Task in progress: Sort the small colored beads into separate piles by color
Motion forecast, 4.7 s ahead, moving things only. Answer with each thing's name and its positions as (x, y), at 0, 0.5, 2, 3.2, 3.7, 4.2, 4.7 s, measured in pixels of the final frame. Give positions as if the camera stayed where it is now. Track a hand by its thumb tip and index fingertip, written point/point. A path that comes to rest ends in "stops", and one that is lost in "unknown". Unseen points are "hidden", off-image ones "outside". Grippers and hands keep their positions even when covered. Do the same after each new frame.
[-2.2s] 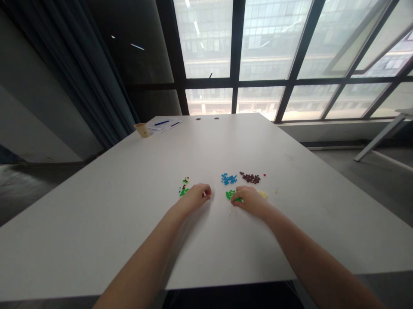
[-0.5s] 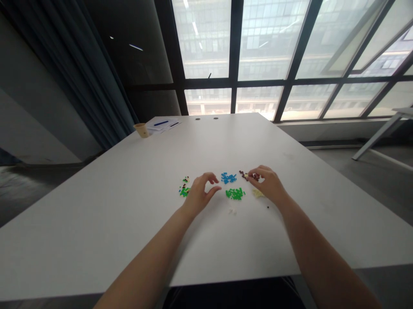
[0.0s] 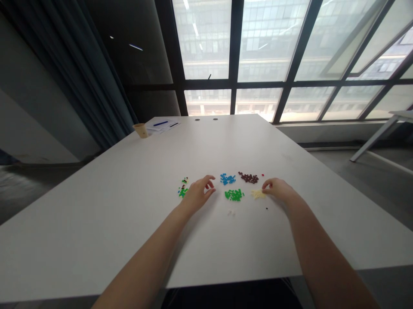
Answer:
pale yellow bead: hidden hidden hidden (224, 193) (225, 194) (262, 186) (265, 191)
left hand: (215, 189)/(216, 181) (178, 176)/(185, 174) (199, 180)/(203, 180) (224, 192)/(223, 177) (225, 193)/(224, 178) (218, 192)/(222, 190) (211, 187)/(215, 186)

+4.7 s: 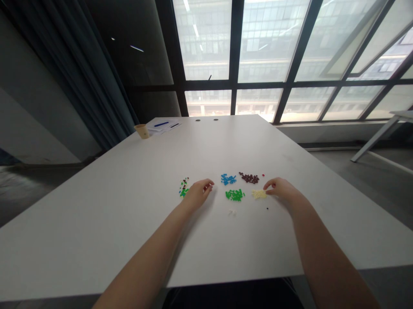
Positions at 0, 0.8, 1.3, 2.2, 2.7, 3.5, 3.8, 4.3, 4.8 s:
pale yellow bead: hidden hidden hidden (225, 192) (225, 193) (229, 191) (244, 186) (268, 195) hidden
left hand: (212, 187)/(215, 186) (187, 185)/(188, 184) (204, 180)/(209, 179) (223, 193)/(222, 191) (224, 194)/(222, 192) (222, 191)/(220, 188) (221, 190)/(219, 188) (220, 190)/(219, 186) (181, 170)/(184, 168)
right hand: (268, 192)/(265, 190) (263, 176)/(262, 177) (254, 177)/(252, 178) (230, 194)/(227, 192) (229, 194)/(227, 194) (231, 193)/(230, 194) (246, 187)/(245, 188) (270, 196)/(270, 195) (269, 185)/(270, 188)

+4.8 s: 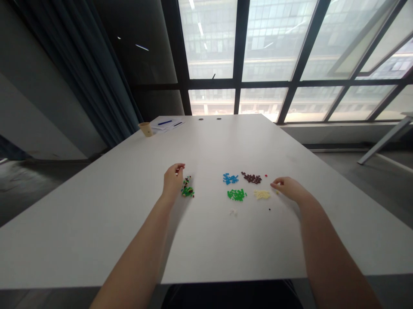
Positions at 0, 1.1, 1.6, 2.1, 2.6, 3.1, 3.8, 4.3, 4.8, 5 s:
pale yellow bead: hidden hidden hidden hidden (219, 187) (220, 188) (227, 196) (262, 184) (259, 189) hidden
left hand: (183, 169)/(187, 166) (190, 178)/(192, 179) (211, 178)/(212, 178) (217, 186)/(218, 182) (215, 185)/(215, 186) (214, 185)/(217, 189) (226, 195)/(229, 200) (223, 186)/(226, 187) (223, 186)/(225, 187) (221, 183)/(222, 185)
right hand: (272, 186)/(273, 188) (265, 184)/(268, 189) (261, 185)/(264, 190) (258, 185)/(261, 191) (256, 186)/(258, 191) (252, 184)/(252, 188) (230, 198)/(227, 198) (262, 185)/(261, 185) (262, 190)/(259, 189) (265, 188)/(260, 188)

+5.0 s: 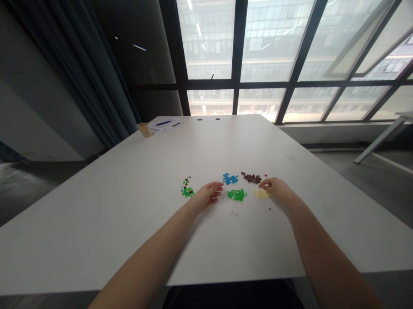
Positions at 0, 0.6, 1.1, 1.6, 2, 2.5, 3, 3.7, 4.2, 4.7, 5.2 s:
pale yellow bead: hidden hidden hidden hidden (190, 180) (215, 182) (218, 183) (225, 189) (228, 193) (267, 183) (265, 189)
left hand: (221, 184)/(222, 185) (183, 177)/(188, 175) (193, 180)/(191, 182) (191, 182)/(193, 183) (194, 180)/(195, 180) (217, 183)/(216, 180) (218, 183)/(218, 182) (224, 188)/(227, 189) (229, 192)/(232, 194) (222, 185)/(227, 189) (223, 186)/(227, 190)
right hand: (264, 188)/(260, 188) (262, 185)/(257, 186) (258, 183)/(257, 186) (258, 183)/(257, 186) (258, 183)/(257, 186) (255, 184)/(254, 187) (253, 185)/(252, 187) (234, 193)/(229, 190) (231, 194)/(227, 194) (268, 184)/(266, 184) (268, 188)/(266, 188)

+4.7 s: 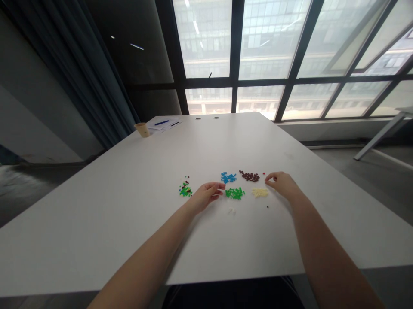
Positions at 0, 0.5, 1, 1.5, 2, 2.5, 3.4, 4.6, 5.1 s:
pale yellow bead: hidden hidden hidden hidden hidden (222, 187) (227, 189) (228, 192) (253, 175)
left hand: (220, 184)/(225, 187) (220, 185)/(225, 189) (176, 167)/(179, 164) (181, 180)/(182, 179) (194, 175)/(192, 174) (221, 186)/(222, 186) (226, 189)/(228, 191) (228, 191)/(231, 196) (226, 188)/(232, 190)
right hand: (267, 182)/(265, 182) (266, 186)/(264, 186) (271, 186)/(263, 187) (268, 181)/(260, 181) (266, 181)/(258, 181) (263, 182)/(256, 183) (257, 182)/(251, 182) (232, 194)/(228, 194) (254, 176)/(252, 176)

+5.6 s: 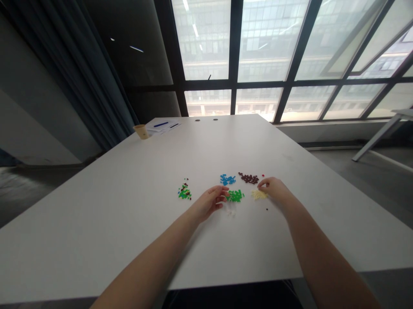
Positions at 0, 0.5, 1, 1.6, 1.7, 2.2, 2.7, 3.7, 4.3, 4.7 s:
red bead: (187, 179) (187, 179) (187, 179) (187, 180) (187, 180) (194, 177) (216, 183) (226, 189) (232, 186) (262, 179)
left hand: (223, 187)/(227, 190) (214, 179)/(218, 183) (179, 176)/(185, 172) (186, 180)/(188, 182) (186, 181)/(188, 183) (195, 178)/(197, 177) (216, 184)/(217, 180) (225, 190)/(226, 191) (224, 189)/(225, 189) (216, 184)/(218, 184)
right hand: (261, 189)/(258, 189) (264, 187)/(258, 188) (266, 190)/(258, 190) (264, 186)/(255, 186) (264, 186)/(255, 187) (263, 185)/(255, 186) (231, 191)/(227, 187) (229, 191)/(227, 189) (235, 186)/(232, 186) (263, 179)/(264, 179)

